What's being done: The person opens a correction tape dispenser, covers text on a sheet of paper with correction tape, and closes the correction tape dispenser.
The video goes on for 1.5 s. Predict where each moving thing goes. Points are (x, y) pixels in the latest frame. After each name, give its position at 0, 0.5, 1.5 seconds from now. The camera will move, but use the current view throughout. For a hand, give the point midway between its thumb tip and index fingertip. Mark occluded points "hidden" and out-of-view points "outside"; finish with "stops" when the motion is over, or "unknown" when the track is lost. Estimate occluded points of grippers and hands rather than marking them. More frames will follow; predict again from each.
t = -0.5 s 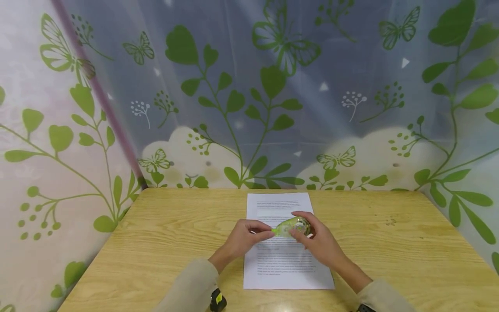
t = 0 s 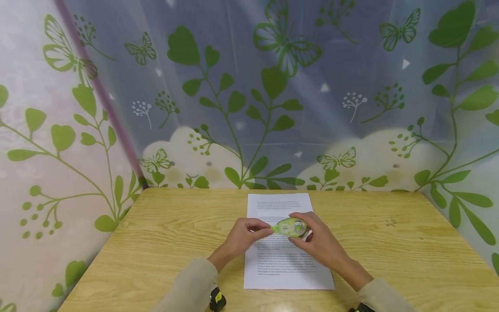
green correction tape dispenser: (291, 228) (295, 223) (336, 225)
right hand: (288, 224) (290, 218) (332, 223)

